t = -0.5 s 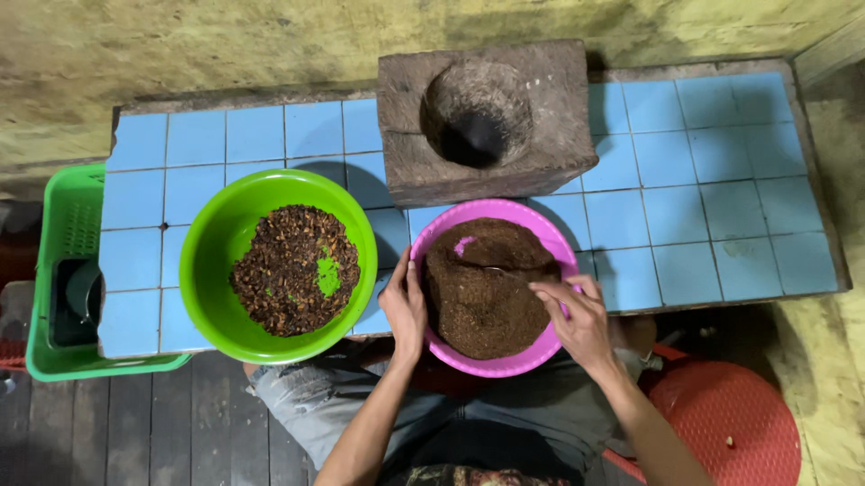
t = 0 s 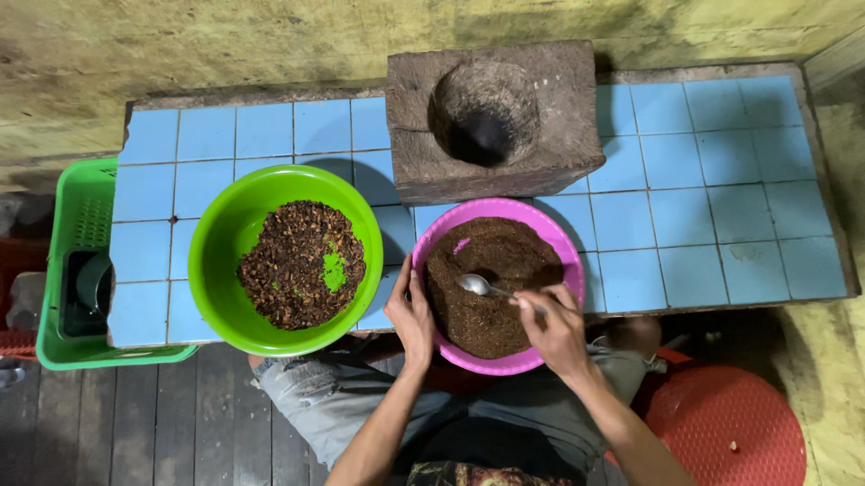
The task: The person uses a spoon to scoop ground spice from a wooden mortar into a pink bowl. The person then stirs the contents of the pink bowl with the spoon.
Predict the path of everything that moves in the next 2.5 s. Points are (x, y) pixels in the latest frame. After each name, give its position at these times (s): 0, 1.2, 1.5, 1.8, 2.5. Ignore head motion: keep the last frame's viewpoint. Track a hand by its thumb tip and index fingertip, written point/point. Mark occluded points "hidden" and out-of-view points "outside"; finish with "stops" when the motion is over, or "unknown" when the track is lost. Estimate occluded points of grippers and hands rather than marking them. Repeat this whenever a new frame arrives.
metal spoon: (497, 292) (526, 280) (518, 251) (523, 267) (551, 252)
right hand: (525, 303)/(520, 298) (554, 300)/(547, 296) (542, 267)/(535, 261) (550, 285)/(541, 282) (584, 272)/(575, 268)

